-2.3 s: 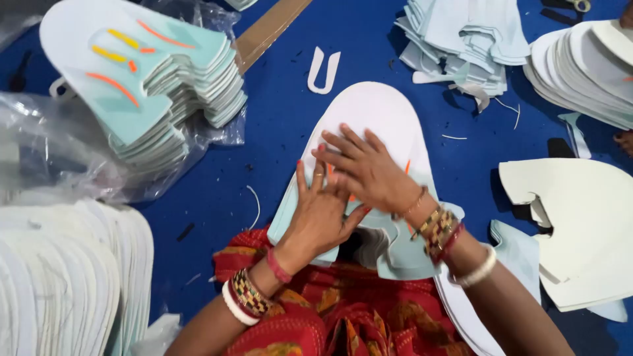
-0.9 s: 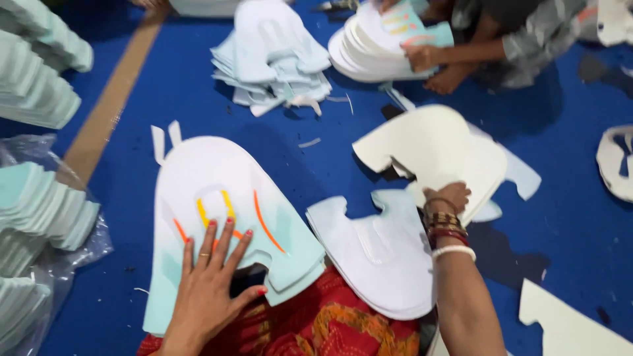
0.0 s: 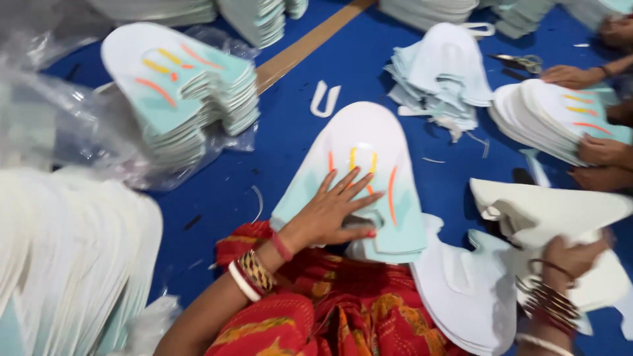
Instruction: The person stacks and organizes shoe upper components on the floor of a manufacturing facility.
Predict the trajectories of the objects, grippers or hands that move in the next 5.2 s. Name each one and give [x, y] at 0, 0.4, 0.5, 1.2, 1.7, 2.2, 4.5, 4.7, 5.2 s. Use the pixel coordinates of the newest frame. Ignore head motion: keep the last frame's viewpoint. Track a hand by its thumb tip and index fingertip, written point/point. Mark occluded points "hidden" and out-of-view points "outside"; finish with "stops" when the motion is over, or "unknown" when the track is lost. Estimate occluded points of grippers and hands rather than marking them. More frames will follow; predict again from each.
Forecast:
cream shoe lining piece: [559, 218] [482, 105] [431, 104] [384, 169] stops
white and mint shoe upper with orange stripes: [465, 287] [465, 287] [465, 287] [465, 287] [465, 287] [456, 266] [530, 290] [465, 193] [375, 171]
left hand: [372, 232]/[380, 187] [327, 161]/[335, 138] [317, 160]/[323, 150] [322, 204]/[312, 185] [416, 326]/[421, 322] [432, 340]/[456, 330] [447, 255]/[479, 217] [414, 183]/[434, 132] [336, 182]/[327, 135]
right hand: [559, 242]/[591, 234] [535, 178]/[556, 145] [493, 186]/[516, 157] [466, 275]/[469, 272] [465, 332]/[461, 320] [458, 307]/[460, 310] [556, 173]/[537, 121] [480, 214]/[462, 173] [417, 209]/[428, 193]

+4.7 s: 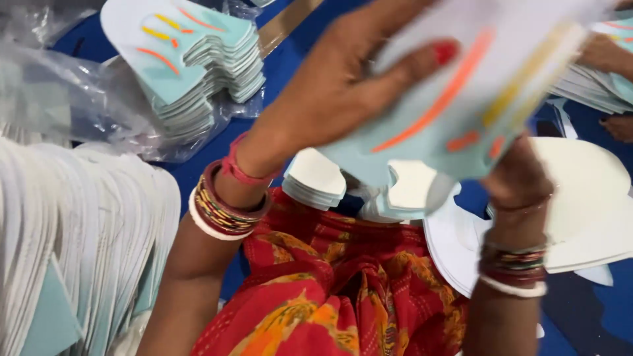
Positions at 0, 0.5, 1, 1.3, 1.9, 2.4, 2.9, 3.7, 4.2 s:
white and mint shoe upper with orange stripes: [480, 84] [390, 103] [384, 107] [385, 106] [389, 104] [384, 101] [399, 74] stops
left hand: [424, 73]/[444, 12] [352, 121]/[341, 75] [350, 125]/[341, 77] [349, 126]/[340, 77] [349, 130]/[335, 66] [333, 143]/[340, 93] [366, 121]/[374, 87] [379, 149]/[360, 88] [385, 163]/[362, 89]
right hand: [501, 129]/[483, 91] [437, 144]/[448, 129] [428, 146]/[439, 133] [424, 148]/[437, 135] [422, 147]/[443, 132] [418, 148]/[445, 125] [381, 127]/[393, 95] [399, 59]/[422, 43] [365, 115]/[378, 83]

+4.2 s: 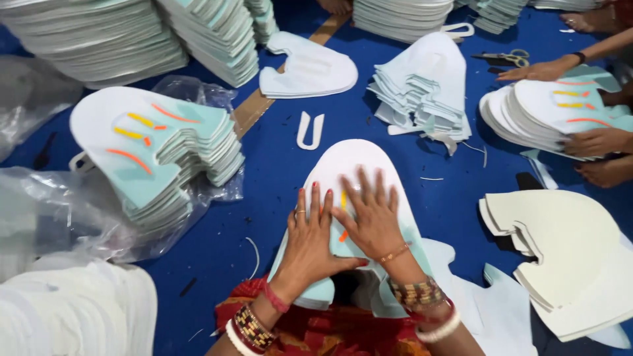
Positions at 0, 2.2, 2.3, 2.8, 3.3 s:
cream shoe lining piece: [569, 252] hidden [398, 190] [335, 211] [335, 211]
white and mint shoe upper with orange stripes: [485, 316] [485, 316] [485, 316] [485, 316] [475, 307]
left hand: [364, 263]/[326, 192] [294, 234]/[314, 201] [279, 229]/[302, 205] [386, 319]/[384, 306] outside

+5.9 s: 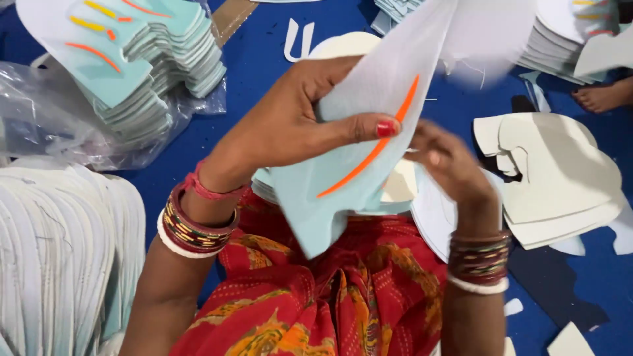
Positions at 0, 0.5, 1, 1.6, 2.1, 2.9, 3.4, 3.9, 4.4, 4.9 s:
white and mint shoe upper with orange stripes: [396, 109] [390, 95] [368, 112] [370, 110] [369, 112] [366, 112] [368, 110] [368, 110] [354, 104] [354, 104]
left hand: [386, 135]/[400, 102] [330, 105]/[338, 44] [328, 128]/[321, 79] [329, 125]/[319, 76] [329, 126]/[319, 77] [325, 130]/[309, 67] [315, 149]/[322, 81] [315, 150]/[316, 107] [285, 142]/[276, 133] [363, 110]/[356, 59]
right hand: [445, 153]/[404, 115] [444, 149]/[446, 116] [430, 138]/[451, 118] [420, 144]/[448, 126] [416, 145]/[442, 128] [409, 146]/[427, 130] [409, 145]/[425, 129] [407, 147]/[417, 131] [387, 123]/[398, 96] [364, 136]/[386, 97]

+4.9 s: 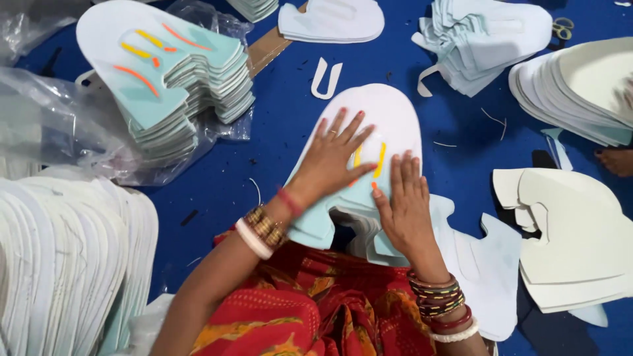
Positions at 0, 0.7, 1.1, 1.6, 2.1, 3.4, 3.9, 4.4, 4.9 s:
white and mint shoe upper with orange stripes: [366, 163] [366, 163] [366, 163] [364, 156] [356, 154] hidden hidden hidden hidden
cream shoe lining piece: [576, 229] [576, 229] [576, 229] [576, 229] [594, 236] [369, 164] [356, 163] stops
white and mint shoe upper with orange stripes: [477, 272] [477, 272] [477, 272] [477, 272] [477, 272] [477, 272] [477, 272] [523, 248] [510, 244]
left hand: [376, 167]/[373, 122] [372, 170]/[340, 122] [373, 171]/[340, 120] [333, 119]/[328, 116] [282, 125]/[281, 113] [306, 185]/[302, 163] [446, 312]/[456, 305] [447, 311]/[467, 303] [448, 309]/[463, 300]
right hand: [376, 190]/[397, 156] [375, 112]/[372, 90] [365, 122]/[362, 96] [404, 120]/[411, 117] [519, 217]/[540, 224] [448, 205]/[457, 197] [491, 314]/[490, 308] [486, 307]/[487, 308] [480, 321]/[480, 315]

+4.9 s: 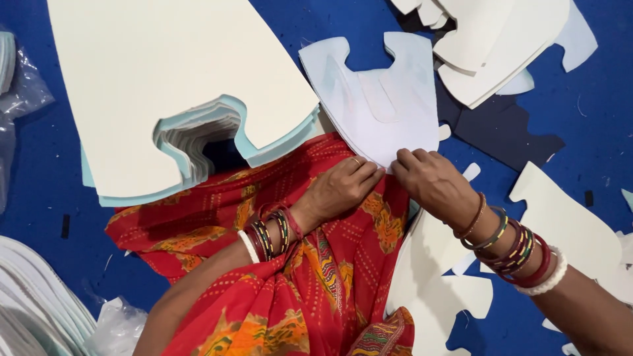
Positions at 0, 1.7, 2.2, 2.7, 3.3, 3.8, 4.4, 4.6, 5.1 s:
white and mint shoe upper with orange stripes: [378, 101] hidden outside [141, 29] [157, 41] [165, 45] stops
left hand: [369, 183]/[380, 166] [385, 199]/[416, 183] [63, 164]/outside [58, 131]/[6, 50] [104, 108]/[41, 52] [117, 112]/[51, 57] [123, 109]/[53, 54] [123, 106]/[18, 40] [135, 122]/[92, 93]

